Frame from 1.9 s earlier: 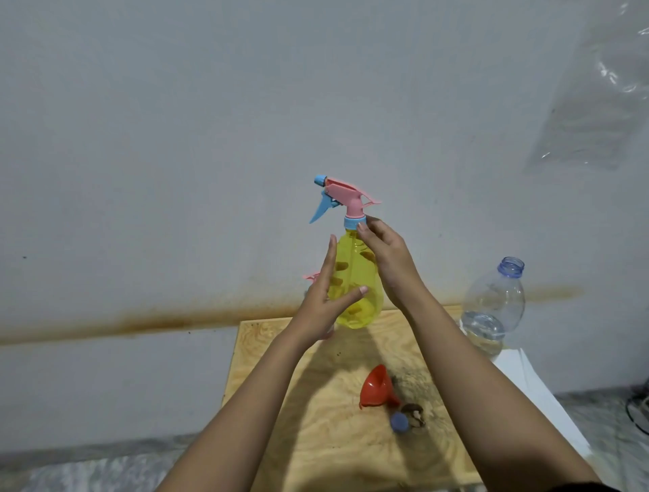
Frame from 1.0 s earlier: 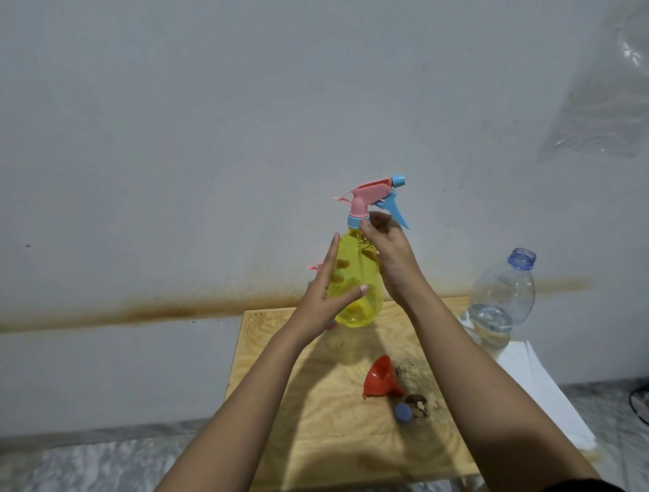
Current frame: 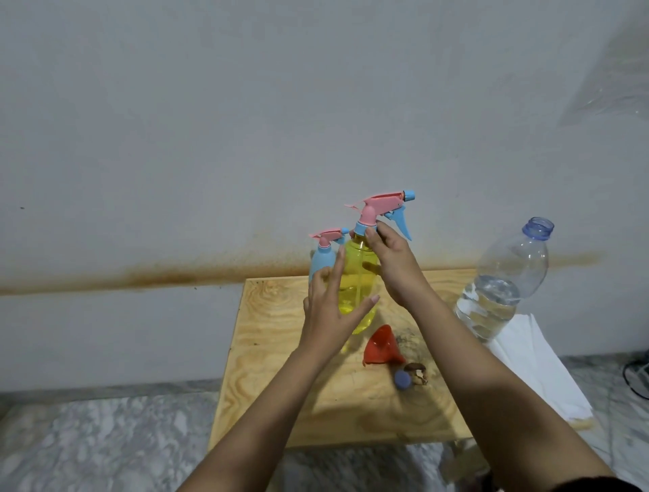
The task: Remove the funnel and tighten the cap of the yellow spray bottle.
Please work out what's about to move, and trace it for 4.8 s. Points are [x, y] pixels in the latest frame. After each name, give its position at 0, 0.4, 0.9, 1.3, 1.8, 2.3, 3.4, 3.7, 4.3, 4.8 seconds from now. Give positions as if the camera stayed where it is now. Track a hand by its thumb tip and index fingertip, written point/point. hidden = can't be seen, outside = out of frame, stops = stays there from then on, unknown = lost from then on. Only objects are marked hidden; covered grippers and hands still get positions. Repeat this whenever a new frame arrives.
yellow spray bottle: [358, 276] [349, 294] [328, 356] [326, 382] [321, 385] [314, 383] [328, 320] [369, 285] [391, 254] [386, 258]
left hand: [377, 291]/[340, 243] [369, 314]/[330, 259] [364, 370]/[308, 339] [360, 395]/[306, 359] [356, 399]/[303, 363] [346, 399]/[296, 361] [350, 341]/[310, 295] [379, 308]/[351, 262] [392, 270]/[380, 240] [386, 272]/[371, 246]
right hand: [364, 226]/[353, 228] [354, 244]/[341, 244] [294, 323]/[309, 312] [289, 347]/[300, 344] [286, 344]/[297, 347] [280, 345]/[291, 347] [319, 285]/[319, 279] [363, 258]/[369, 248] [387, 248]/[399, 232] [384, 256]/[398, 236]

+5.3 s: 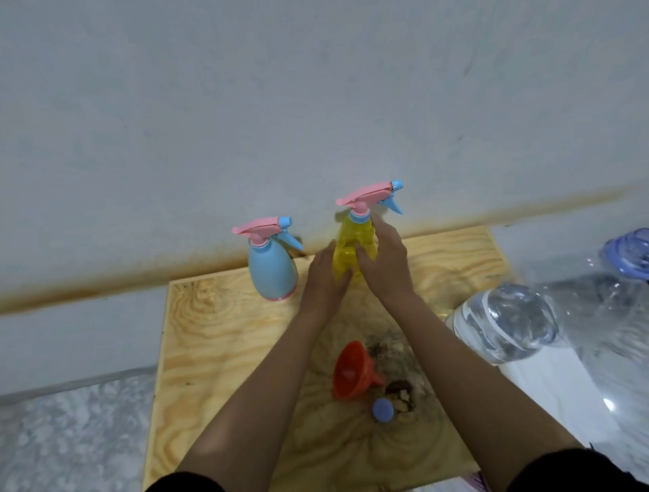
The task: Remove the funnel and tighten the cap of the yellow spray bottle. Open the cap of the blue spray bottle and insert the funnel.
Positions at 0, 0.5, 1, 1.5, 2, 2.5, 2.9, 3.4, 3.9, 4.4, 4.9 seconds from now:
blue spray bottle body: [272, 271] [272, 271] [267, 264] [263, 259] [263, 302] [277, 365] [269, 367] [266, 364] [267, 362] [258, 360] [251, 372]
pink and blue trigger spray head with tube: [264, 228] [264, 228] [264, 228] [256, 221] [255, 244] [244, 313] [218, 321] [208, 317] [230, 315] [219, 315] [235, 315]
left hand: [354, 259]/[352, 252] [291, 315]/[274, 310] [258, 274]/[258, 265] [275, 270]/[243, 255] [293, 317]/[247, 270] [299, 392]/[257, 323] [300, 395]/[243, 334] [298, 404]/[241, 323] [290, 393]/[219, 315] [283, 392]/[214, 313] [276, 408]/[218, 328]
right hand: [360, 245]/[362, 215] [327, 305]/[335, 277] [249, 257]/[269, 237] [247, 243]/[256, 229] [240, 273]/[244, 264] [249, 322]/[239, 324] [231, 319]/[244, 313] [240, 314]/[247, 298] [228, 309]/[256, 282] [248, 303]/[234, 311] [241, 285]/[233, 286]

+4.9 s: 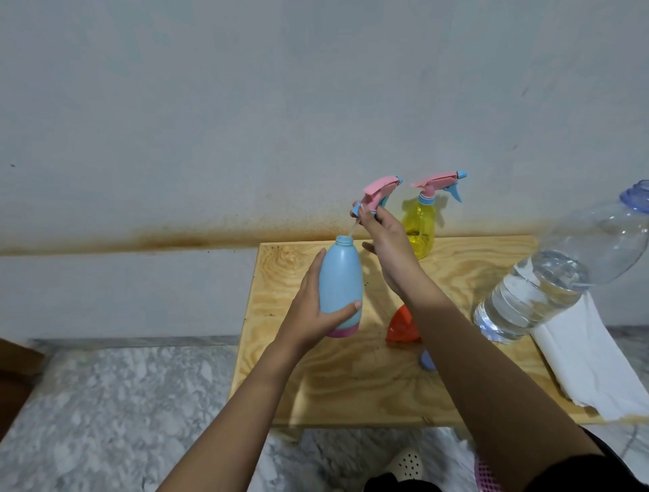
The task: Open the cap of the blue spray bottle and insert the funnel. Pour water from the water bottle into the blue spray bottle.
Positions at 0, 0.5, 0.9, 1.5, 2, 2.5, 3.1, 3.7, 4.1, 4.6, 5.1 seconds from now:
blue spray bottle body: [341, 286] [316, 303] [315, 304] [309, 315] [309, 311] [312, 312] [313, 314] [310, 319] [310, 318] [308, 319] [306, 313]
pink and blue trigger spray head with tube: [377, 193] [417, 144] [371, 246] [345, 293] [344, 300] stops
red plastic funnel: [403, 326] [403, 326] [403, 326] [403, 326] [403, 326] [405, 319] [316, 258] [301, 278] [301, 276] [301, 275] [295, 274]
left hand: [363, 302]/[327, 246] [334, 319]/[299, 269] [338, 321]/[300, 276] [326, 328]/[290, 292] [326, 326]/[285, 288] [329, 326]/[288, 288] [328, 327]/[288, 291] [329, 326]/[292, 293] [328, 328]/[293, 298] [328, 337]/[286, 309] [461, 334]/[429, 310]
right hand: [358, 205]/[347, 212] [391, 161]/[383, 169] [356, 263]/[362, 271] [340, 302]/[354, 297] [365, 305]/[393, 274] [383, 338]/[410, 294] [297, 281]/[327, 230] [281, 298]/[312, 247] [281, 298]/[312, 246] [291, 296]/[327, 243] [472, 375]/[502, 365]

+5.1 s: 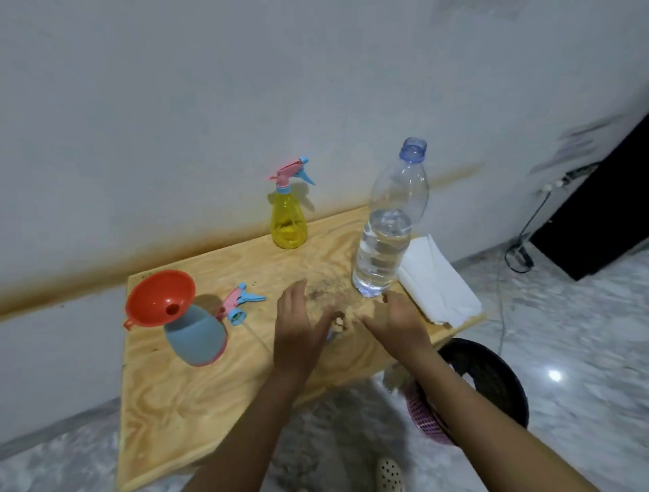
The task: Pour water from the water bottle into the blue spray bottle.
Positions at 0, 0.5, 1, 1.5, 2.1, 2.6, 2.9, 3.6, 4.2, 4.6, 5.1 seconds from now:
large clear water bottle: [390, 223] [406, 206] [358, 218] [295, 259] [306, 258] [305, 256] [307, 253] [310, 252] [304, 261] [320, 250] [357, 203]
left hand: [331, 297]/[308, 285] [441, 202]/[393, 150] [391, 190]/[322, 157] [273, 234]/[214, 237] [258, 250]/[228, 258] [250, 249]/[222, 262] [249, 249]/[226, 259] [251, 249]/[226, 266] [251, 245]/[220, 256] [303, 211]/[249, 206] [388, 174]/[332, 140]
right hand: [358, 329]/[380, 312] [376, 243]/[402, 223] [354, 267]/[371, 218] [315, 295]/[293, 226] [327, 286]/[291, 229] [326, 277]/[284, 225] [327, 273]/[285, 223] [331, 273]/[287, 221] [325, 288]/[290, 231] [336, 283]/[323, 214] [349, 251]/[369, 185]

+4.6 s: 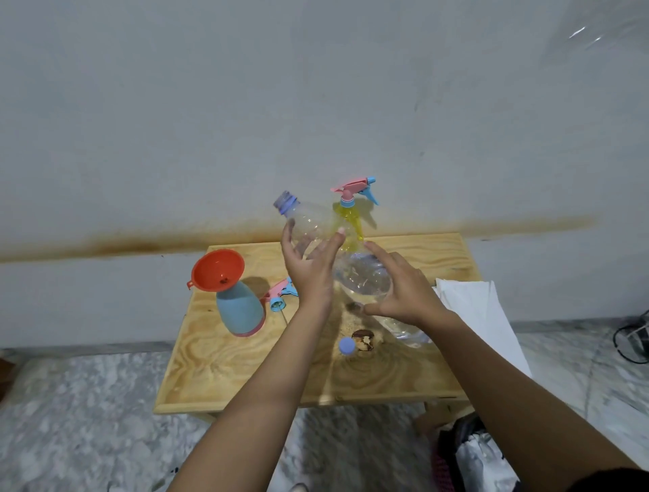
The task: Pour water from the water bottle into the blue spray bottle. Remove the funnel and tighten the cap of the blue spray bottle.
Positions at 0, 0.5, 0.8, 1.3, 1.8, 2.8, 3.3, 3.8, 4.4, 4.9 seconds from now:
red plastic funnel: [218, 271] [218, 271] [218, 271] [218, 271] [218, 271] [218, 271] [209, 269] [201, 257] [284, 270] [269, 275]
large clear water bottle: [354, 272] [400, 236] [417, 238] [429, 245] [429, 251] [431, 258] stops
left hand: [343, 233]/[299, 218] [435, 215]/[387, 172] [453, 226]/[412, 175] [469, 242]/[433, 186] [466, 246]/[432, 184] [315, 322]/[286, 307] [250, 302]/[212, 277] [251, 300]/[229, 285] [250, 298]/[228, 281] [252, 299]/[228, 280]
right hand: [361, 307]/[365, 239] [382, 280]/[421, 220] [390, 277]/[433, 231] [402, 287]/[443, 240] [410, 287]/[438, 246] [366, 336]/[379, 315] [191, 291]/[233, 232] [213, 285]/[238, 241] [309, 296]/[335, 267] [312, 297]/[345, 267]

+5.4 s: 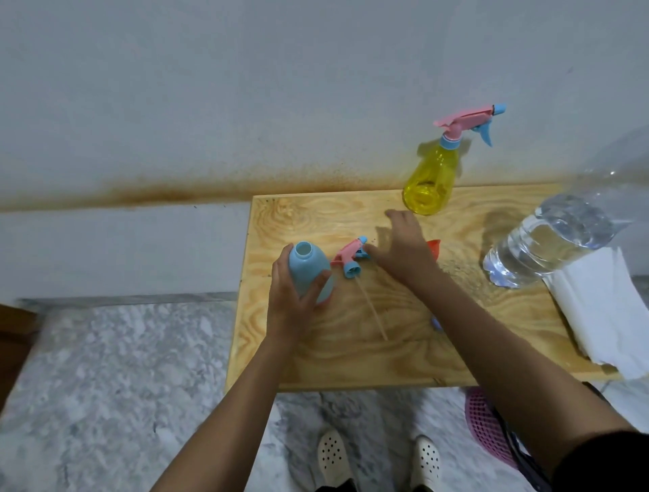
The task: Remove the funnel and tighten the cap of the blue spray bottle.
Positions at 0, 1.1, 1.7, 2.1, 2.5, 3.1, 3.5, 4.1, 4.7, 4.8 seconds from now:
blue spray bottle body: [310, 271] [300, 269] [301, 269] [301, 272] [301, 269] [296, 274] [297, 275] [305, 247] [329, 210] [334, 212]
pink and blue trigger spray head with tube: [351, 253] [319, 112] [302, 141] [308, 122] [295, 190] [289, 223] [298, 226] [322, 169] [353, 99] [363, 93]
left hand: [328, 270]/[293, 243] [327, 286]/[288, 248] [328, 286]/[286, 251] [327, 288]/[286, 252] [328, 286]/[287, 250] [321, 276]/[291, 253] [318, 281]/[289, 254] [343, 256]/[302, 220] [361, 240]/[319, 173] [363, 242]/[310, 160]
right hand: [365, 247]/[387, 212] [285, 146]/[327, 100] [266, 180]/[307, 131] [272, 156]/[316, 109] [272, 223]/[302, 174] [278, 252]/[288, 225] [278, 252]/[295, 238] [294, 206]/[307, 194] [338, 153]/[333, 139] [338, 153]/[341, 138]

